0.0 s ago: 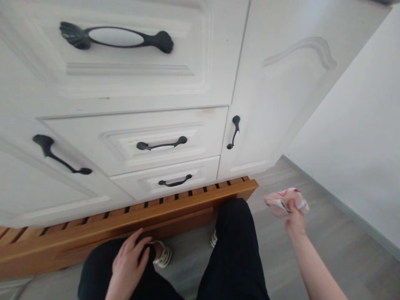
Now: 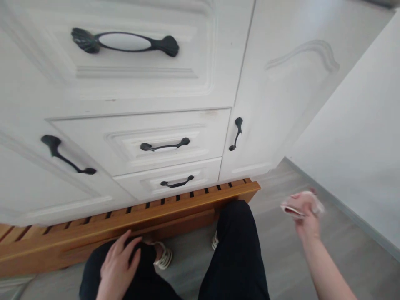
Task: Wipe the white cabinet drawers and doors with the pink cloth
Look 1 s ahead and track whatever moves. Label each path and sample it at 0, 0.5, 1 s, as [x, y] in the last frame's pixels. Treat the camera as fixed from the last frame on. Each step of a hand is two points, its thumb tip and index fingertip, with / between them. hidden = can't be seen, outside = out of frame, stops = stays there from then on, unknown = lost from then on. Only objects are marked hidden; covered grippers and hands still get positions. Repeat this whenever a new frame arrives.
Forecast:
pink cloth: [302, 204] [207, 255] hidden
left hand: [137, 248]/[139, 239] [167, 296]/[175, 285] [168, 203]/[173, 187]
right hand: [305, 198]/[298, 196] [214, 238]/[209, 241] unknown

